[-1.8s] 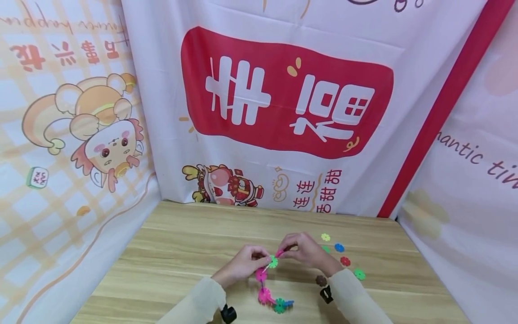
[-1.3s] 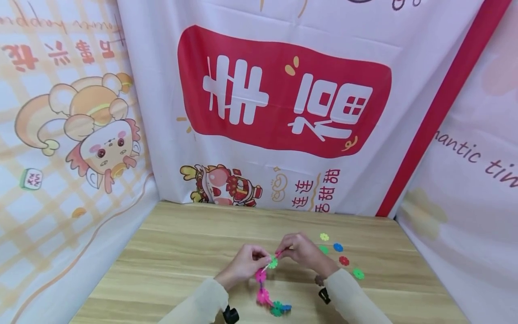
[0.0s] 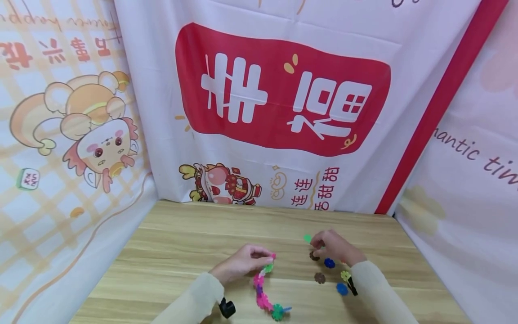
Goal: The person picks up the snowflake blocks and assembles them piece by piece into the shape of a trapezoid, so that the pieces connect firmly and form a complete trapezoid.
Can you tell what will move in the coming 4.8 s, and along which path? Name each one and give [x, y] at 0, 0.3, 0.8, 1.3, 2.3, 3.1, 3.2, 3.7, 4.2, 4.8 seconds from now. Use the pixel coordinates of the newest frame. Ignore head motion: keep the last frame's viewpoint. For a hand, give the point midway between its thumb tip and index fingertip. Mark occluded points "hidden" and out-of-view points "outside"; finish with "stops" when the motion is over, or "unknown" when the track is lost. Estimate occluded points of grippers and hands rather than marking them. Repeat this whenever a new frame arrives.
pink snowflake block: [273, 256] [271, 255] [270, 255] [268, 255] [269, 257] [268, 261] [268, 261] [268, 263] [264, 263] [261, 262]
brown snowflake block: [314, 256] [313, 255] [308, 252] [289, 249] [274, 250] [273, 251] [274, 253] [272, 256] [267, 255] [265, 254]
right hand: [308, 251] [307, 256] [306, 250] [285, 246] [269, 246] [268, 248] [268, 250] [285, 251] [316, 271] [316, 277]

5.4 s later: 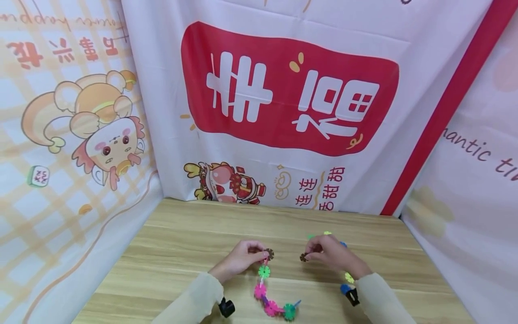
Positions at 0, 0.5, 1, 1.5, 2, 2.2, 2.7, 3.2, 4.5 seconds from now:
brown snowflake block: [303, 257] [287, 249] [277, 251] [276, 251] stops
light green snowflake block: [311, 238] [311, 238] [311, 238] [311, 238] [311, 238] [311, 238] [311, 238] [311, 239] [283, 247]
right hand: [302, 256] [285, 248] [276, 250] [274, 250] [273, 251] [280, 249] [309, 237] [307, 241] [279, 244]

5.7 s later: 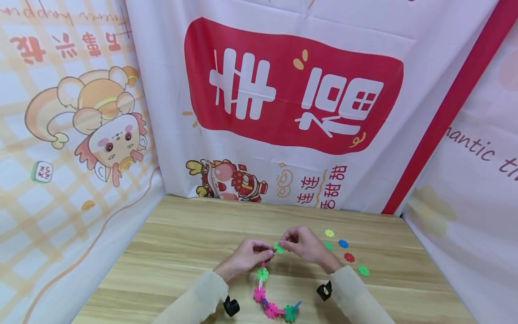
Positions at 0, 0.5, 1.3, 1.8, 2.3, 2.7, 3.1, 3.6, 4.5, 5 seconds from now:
light green snowflake block: [279, 248] [278, 252] [270, 250] stops
dark blue snowflake block: [335, 262] [335, 262] [335, 262] [334, 262] [334, 262] [334, 263] [318, 253] [284, 244] [273, 247] [274, 248]
right hand: [275, 244] [273, 247] [327, 255] [330, 261] [330, 261] [329, 260] [314, 250] [283, 243] [273, 247] [272, 247]

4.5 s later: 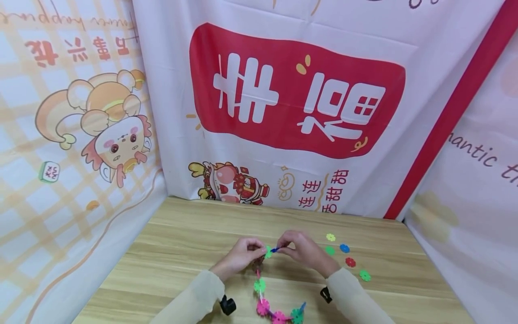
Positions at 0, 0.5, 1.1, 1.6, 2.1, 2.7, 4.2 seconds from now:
light green snowflake block: hidden hidden hidden [329, 249] [328, 252] [298, 246] [275, 252]
right hand: [274, 250] [273, 250] [308, 242] [324, 250] [324, 250] [294, 244] [274, 248]

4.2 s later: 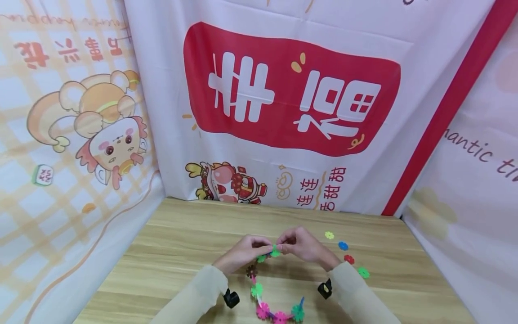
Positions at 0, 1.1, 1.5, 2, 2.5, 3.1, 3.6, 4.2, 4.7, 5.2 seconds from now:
blue snowflake block: hidden [345, 288] [346, 291] [322, 268] [293, 255] [275, 245] [273, 243] [272, 242] [272, 244] [274, 248]
right hand: [273, 247] [338, 286] [339, 290] [318, 266] [292, 252] [275, 245] [272, 243] [272, 242] [272, 244] [279, 248]

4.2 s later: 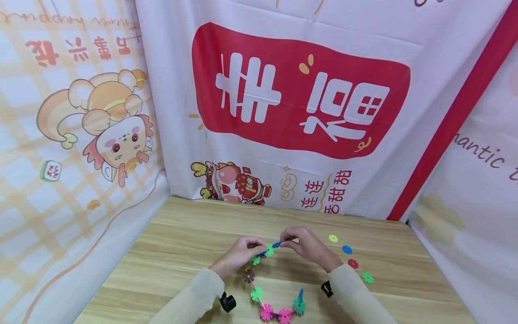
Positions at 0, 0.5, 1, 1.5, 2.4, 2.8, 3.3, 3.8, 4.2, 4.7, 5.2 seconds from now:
brown snowflake block: [248, 276] [249, 276] [250, 281] [247, 281] [246, 281] [246, 282] [245, 283] [245, 283] [245, 283] [245, 284] [244, 289]
light green snowflake block: [256, 260] [257, 260] [257, 264] [251, 261] [251, 262] [250, 263] [249, 263] [249, 263] [248, 263] [249, 265] [247, 268]
dark blue snowflake block: [261, 255] [262, 254] [263, 259] [256, 255] [256, 256] [256, 257] [254, 257] [254, 257] [254, 258] [253, 260] [252, 262]
light green snowflake block: [270, 250] [271, 251] [271, 257] [264, 252] [263, 253] [263, 254] [262, 254] [262, 254] [261, 255] stops
blue snowflake block: [276, 244] [276, 246] [278, 250] [269, 245] [270, 245] [269, 246] [268, 246] [268, 246] [268, 246] [267, 247] [264, 250]
yellow snowflake block: [357, 283] [357, 283] [357, 283] [357, 283] [345, 273] [314, 253] [287, 238] [275, 241] [273, 241] [270, 242] [271, 245]
right hand: [276, 244] [275, 246] [283, 250] [339, 264] [340, 271] [310, 252] [283, 239] [271, 239] [271, 238] [268, 241] [272, 243]

